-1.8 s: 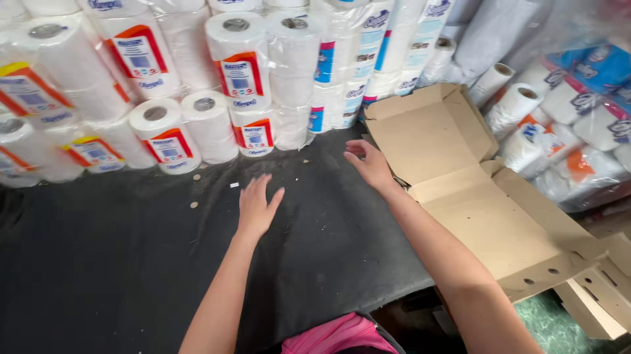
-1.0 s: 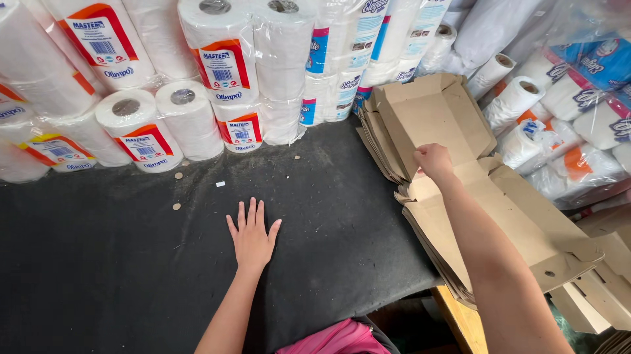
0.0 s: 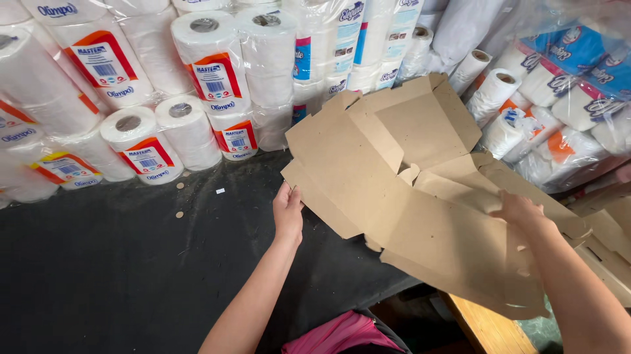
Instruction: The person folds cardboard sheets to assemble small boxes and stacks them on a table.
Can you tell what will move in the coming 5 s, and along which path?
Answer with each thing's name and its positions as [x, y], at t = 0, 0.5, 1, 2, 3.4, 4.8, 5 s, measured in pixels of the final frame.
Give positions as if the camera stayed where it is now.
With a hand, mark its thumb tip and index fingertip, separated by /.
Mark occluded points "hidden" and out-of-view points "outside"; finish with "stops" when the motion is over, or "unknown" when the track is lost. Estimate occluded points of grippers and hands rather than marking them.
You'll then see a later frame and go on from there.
brown cardboard pizza box: [404, 211] [304, 162] [253, 176] [257, 177] [256, 178] [248, 181] [249, 180]
left hand: [296, 187]/[303, 177] [210, 126]/[198, 117] [218, 187]/[188, 165] [305, 277]/[293, 260] [303, 277]/[293, 261] [231, 277]/[228, 281] [251, 270]/[248, 273]
right hand: [488, 214]/[498, 193] [408, 214]/[411, 204] [344, 236]/[345, 234] [345, 238]/[345, 235] [330, 240]/[332, 238] [275, 256]/[282, 259] [276, 256]/[282, 259]

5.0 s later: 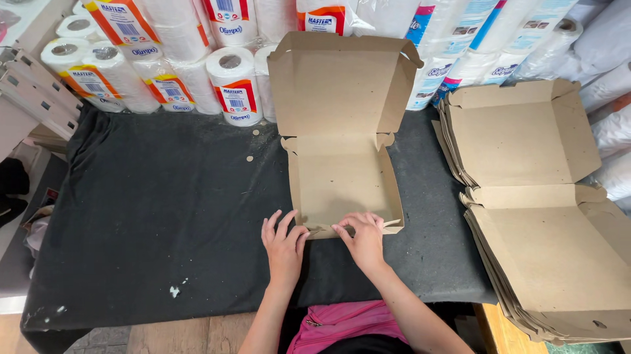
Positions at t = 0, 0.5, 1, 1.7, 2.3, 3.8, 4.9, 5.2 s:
brown cardboard pizza box: [337, 145] [338, 146] [346, 163] [362, 183] [359, 179] [270, 186] stops
left hand: [309, 231]/[306, 233] [342, 243]/[335, 225] [266, 237]/[271, 233] [320, 241]/[312, 210] [317, 238]/[312, 211] [226, 234]/[224, 225] [297, 223]/[293, 222] [297, 224]/[295, 223]
right hand: [335, 225]/[339, 231] [347, 229]/[350, 232] [402, 195]/[435, 180] [440, 221]/[438, 223] [361, 214]/[359, 221] [385, 238]/[402, 199] [380, 226]/[382, 226] [367, 231]/[370, 231]

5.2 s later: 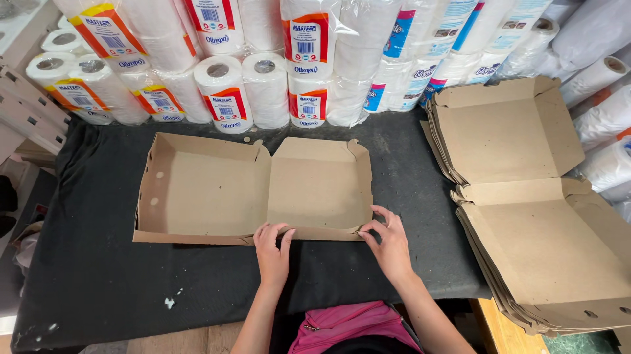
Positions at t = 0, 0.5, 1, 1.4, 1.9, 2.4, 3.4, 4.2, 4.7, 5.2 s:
brown cardboard pizza box: [266, 192] [272, 196] [288, 199] [300, 196] [318, 146] [294, 183] [299, 186] [335, 184] [357, 182] [354, 181]
left hand: [292, 229]/[289, 229] [297, 235]/[295, 238] [308, 137]/[303, 137] [302, 89]/[316, 112] [162, 125]/[234, 90] [190, 252]/[219, 208] [301, 227]/[297, 227] [325, 249]/[327, 222] [309, 242]/[312, 235] [241, 242]/[244, 242]
right hand: [361, 233]/[364, 234] [380, 214]/[378, 210] [403, 207]/[401, 183] [443, 214]/[453, 178] [360, 249]/[355, 235] [355, 235]/[345, 233] [369, 223]/[366, 228] [407, 218]/[403, 221] [348, 245]/[346, 223] [346, 226]/[343, 228]

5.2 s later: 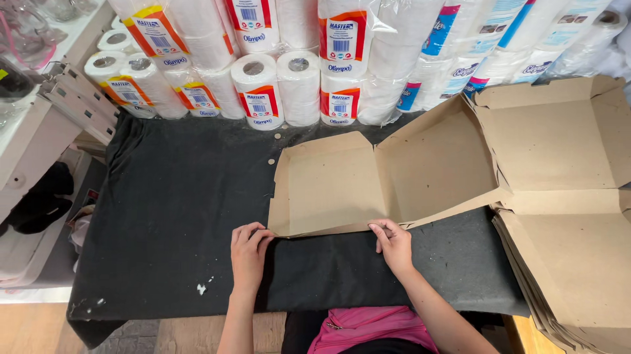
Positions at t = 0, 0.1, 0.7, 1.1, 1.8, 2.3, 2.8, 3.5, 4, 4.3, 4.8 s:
brown cardboard pizza box: [383, 180] [382, 181] [382, 180] [385, 181] [375, 176] [382, 176] [369, 175] [376, 175] [380, 174] [377, 174] [326, 169]
left hand: [268, 235]/[272, 235] [266, 238]/[269, 237] [293, 231]/[292, 231] [290, 228]/[264, 220] [306, 118]/[282, 108] [321, 170]/[339, 121] [324, 216]/[300, 177] [317, 198]/[315, 185] [326, 206]/[323, 188] [328, 213]/[324, 194] [290, 220]/[275, 207]
right hand: [372, 225]/[369, 227] [373, 224]/[372, 229] [372, 225]/[372, 230] [376, 224]/[373, 223] [464, 221]/[475, 207] [429, 212]/[431, 202] [430, 205]/[428, 194] [429, 202]/[429, 191] [430, 202]/[433, 195] [421, 209]/[424, 202] [385, 188]/[384, 180]

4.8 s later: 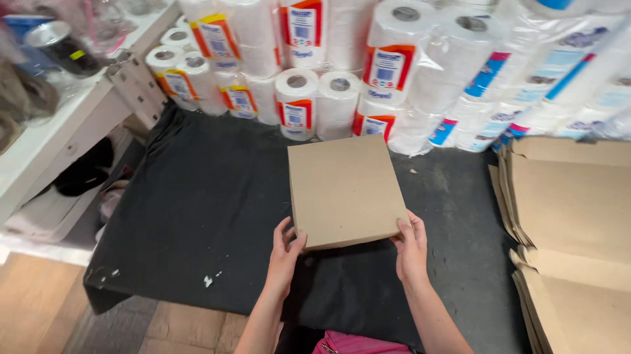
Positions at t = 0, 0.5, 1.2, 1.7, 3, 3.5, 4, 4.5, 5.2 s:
brown cardboard pizza box: [346, 192] [187, 167] [190, 149] [215, 156] stops
brown cardboard pizza box sheet: [584, 264] [584, 264] [584, 264] [584, 264] [584, 264] [616, 278] [627, 282] [602, 274] [584, 271]
left hand: [302, 234]/[290, 218] [189, 222]/[174, 218] [211, 179]/[188, 190] [274, 190]/[252, 180] outside outside outside outside outside
right hand: [402, 221]/[402, 212] [333, 230]/[332, 218] [338, 230]/[337, 217] [377, 246]/[375, 231] outside outside outside outside outside

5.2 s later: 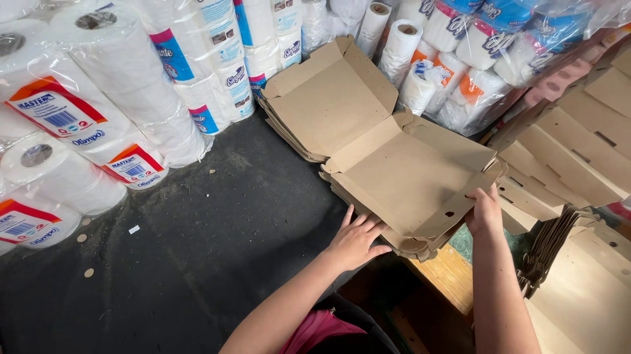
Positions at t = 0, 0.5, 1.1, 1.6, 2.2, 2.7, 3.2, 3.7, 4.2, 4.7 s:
brown cardboard pizza box sheet: [367, 146] [368, 147] [379, 142] [394, 110] [378, 137] [374, 136] [307, 111] [181, 164] [181, 193] [174, 192]
left hand: [393, 250]/[390, 222] [391, 250]/[384, 230] [391, 250]/[389, 225] [393, 250]/[390, 226] [315, 131]/[312, 129] [350, 111]/[334, 100] [219, 149]/[218, 104] [52, 238]/[77, 192] [113, 230]/[100, 218] [268, 309]/[233, 284]
right hand: [468, 193]/[480, 176] [480, 183]/[501, 167] [484, 168]/[490, 166] [514, 118]/[524, 121] [495, 191]/[493, 191] [473, 211]/[473, 217] [387, 225]/[386, 233] [273, 263]/[276, 278] [253, 273]/[255, 277] [256, 275]/[252, 272]

